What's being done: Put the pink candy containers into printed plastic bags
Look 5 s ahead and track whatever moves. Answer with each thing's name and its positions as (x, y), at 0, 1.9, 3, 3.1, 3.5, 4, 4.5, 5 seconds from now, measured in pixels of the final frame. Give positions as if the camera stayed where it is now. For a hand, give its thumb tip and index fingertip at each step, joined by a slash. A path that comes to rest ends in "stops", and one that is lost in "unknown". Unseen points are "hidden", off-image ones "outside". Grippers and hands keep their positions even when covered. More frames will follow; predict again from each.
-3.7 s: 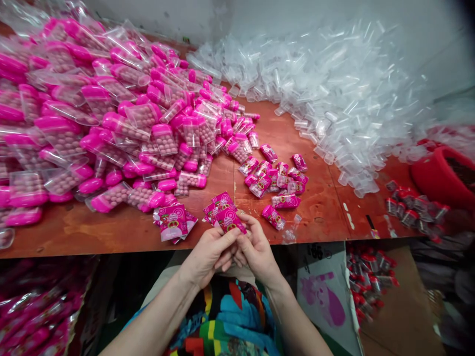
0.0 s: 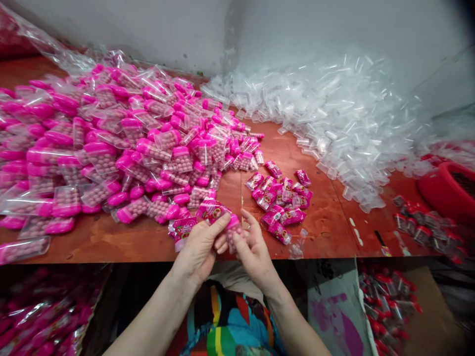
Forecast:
pink printed plastic bag: (216, 213) hidden (243, 237) (243, 237) (237, 242) (232, 233) (232, 231) (232, 229)
clear candy container with pink cap: (233, 231) (212, 184) (264, 234) (262, 236) (258, 239) (255, 234) (261, 246) (250, 251)
right hand: (235, 235)/(240, 212) (207, 201)/(206, 189) (253, 237)/(257, 218) (251, 240)/(255, 220) (245, 239)/(248, 223) (250, 233)/(248, 222) (267, 230)/(252, 225) (260, 237)/(249, 228)

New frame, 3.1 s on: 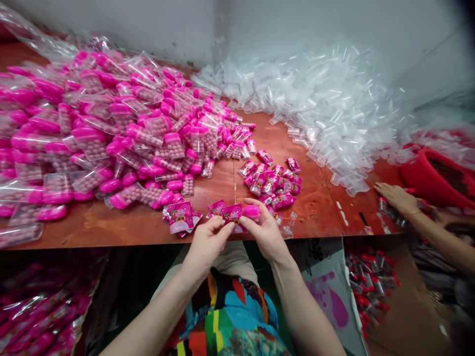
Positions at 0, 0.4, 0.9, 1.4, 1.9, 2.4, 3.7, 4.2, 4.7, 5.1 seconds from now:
pink printed plastic bag: (232, 215) (227, 221) (222, 212) (222, 210) (222, 209) (222, 208) (234, 209) stops
clear candy container with pink cap: (251, 215) (248, 218) (245, 214) (251, 224) (240, 229) (244, 219) (250, 210) (251, 222) (249, 221) (246, 223)
left hand: (237, 222)/(229, 236) (235, 220)/(226, 235) (226, 212)/(220, 229) (223, 205)/(217, 221) (226, 206)/(225, 223) (223, 206)/(221, 217) (234, 209)/(231, 222) (232, 206)/(230, 221) stops
right hand: (241, 219)/(245, 202) (236, 219)/(238, 205) (240, 213)/(238, 205) (256, 210)/(243, 207) (249, 217)/(240, 210) (249, 218)/(246, 209) (251, 208)/(251, 202) (253, 217)/(253, 212) (252, 219)/(252, 213) (248, 219)/(247, 215)

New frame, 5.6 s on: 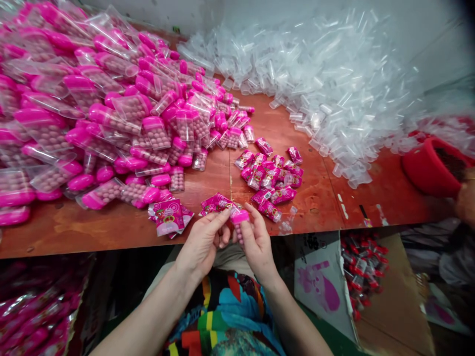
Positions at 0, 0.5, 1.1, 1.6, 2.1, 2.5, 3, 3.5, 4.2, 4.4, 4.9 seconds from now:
pink printed plastic bag: (229, 208) (214, 210) (234, 229) (238, 224) (225, 212) (228, 212) (229, 213) (229, 212) (233, 212) (226, 207) (220, 203)
clear candy container with pink cap: (240, 224) (245, 225) (249, 221) (251, 218) (249, 231) (248, 225) (247, 224) (247, 226) (241, 228) (235, 223) (231, 217)
left hand: (231, 209)/(231, 230) (231, 212)/(238, 231) (248, 244)/(251, 261) (238, 225)/(228, 242) (230, 212)/(225, 224) (230, 212)/(226, 225) (227, 210)/(227, 225) (227, 211)/(228, 224) (237, 217)/(234, 239) (231, 213)/(232, 232) (230, 211)/(233, 228)
right hand: (243, 224)/(244, 206) (246, 221)/(243, 207) (243, 223)/(247, 209) (246, 216)/(249, 206) (252, 225)/(252, 215) (248, 224)/(249, 212) (247, 225)/(248, 210) (248, 226)/(248, 213) (239, 228)/(242, 212) (241, 231)/(242, 212) (237, 225)/(236, 208)

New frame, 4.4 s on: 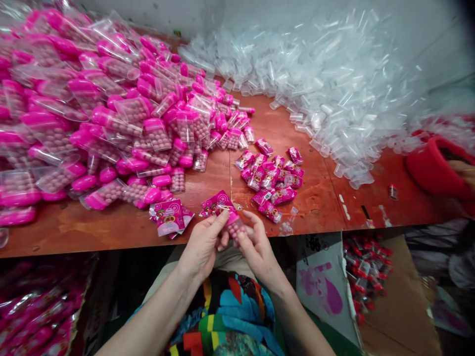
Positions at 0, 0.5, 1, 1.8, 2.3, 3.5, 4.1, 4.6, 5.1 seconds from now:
pink printed plastic bag: hidden hidden (210, 207) (214, 210) (209, 213) (207, 178) (194, 162) (194, 168) (195, 188)
clear candy container with pink cap: hidden hidden hidden hidden hidden (231, 131) (228, 127) (219, 149) (219, 206)
left hand: (231, 213)/(232, 232) (230, 211)/(233, 228) (239, 224)/(240, 243) (220, 232)/(224, 245) (221, 226)/(222, 238) (216, 177)/(212, 194) (196, 163)/(190, 179) (196, 171)/(190, 185) (198, 191)/(194, 199)
right hand: (240, 231)/(241, 212) (237, 225)/(236, 208) (244, 222)/(239, 208) (226, 210)/(228, 201) (218, 209)/(221, 212) (220, 183)/(216, 180) (229, 135)/(234, 129) (224, 154)/(220, 147) (229, 204)/(221, 195)

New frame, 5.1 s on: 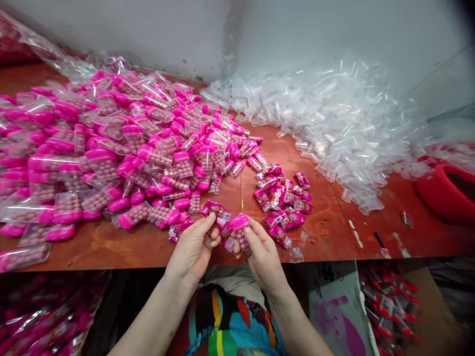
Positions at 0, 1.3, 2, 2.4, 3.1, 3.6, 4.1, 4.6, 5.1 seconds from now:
pink printed plastic bag: (217, 213) (234, 220) (228, 221) (228, 221) (230, 224) (233, 228) (240, 230) (281, 217) hidden
clear candy container with pink cap: (241, 232) (245, 238) (238, 243) (236, 241) (242, 239) (239, 234) (243, 232) hidden hidden
left hand: (220, 216)/(215, 222) (245, 232)/(245, 246) (236, 231)/(234, 245) (231, 226)/(233, 242) (240, 230)/(241, 244) (242, 232)/(240, 246) (249, 231)/(247, 240) (240, 252)/(245, 262) (234, 244)/(235, 258)
right hand: (246, 228)/(238, 219) (243, 242)/(244, 223) (243, 238)/(239, 228) (243, 240)/(240, 226) (248, 240)/(244, 226) (242, 243)/(245, 225) (248, 242)/(248, 230) (268, 222)/(288, 204) (239, 230)/(237, 235)

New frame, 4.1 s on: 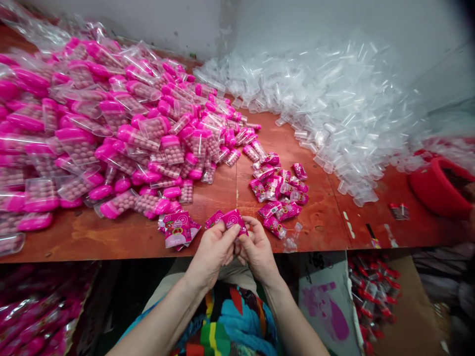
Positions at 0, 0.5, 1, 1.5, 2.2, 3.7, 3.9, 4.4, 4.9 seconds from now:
pink printed plastic bag: (233, 221) (276, 209) hidden hidden hidden hidden hidden hidden hidden
pink printed plastic bag: (215, 221) (215, 221) (214, 226) (221, 216) (219, 181) (192, 197) (197, 202) (207, 200) (210, 199)
left hand: (242, 222)/(240, 231) (232, 244)/(237, 253) (226, 236)/(227, 249) (235, 222)/(230, 218) (225, 187)/(221, 201) (216, 201)/(211, 224) (223, 207)/(220, 225) stops
right hand: (240, 233)/(242, 221) (263, 213)/(284, 195) (232, 221)/(230, 226) (238, 220)/(239, 220) (229, 192)/(221, 189) (224, 218)/(225, 202) (221, 224)/(224, 204) (223, 222)/(225, 202) (228, 227)/(228, 208)

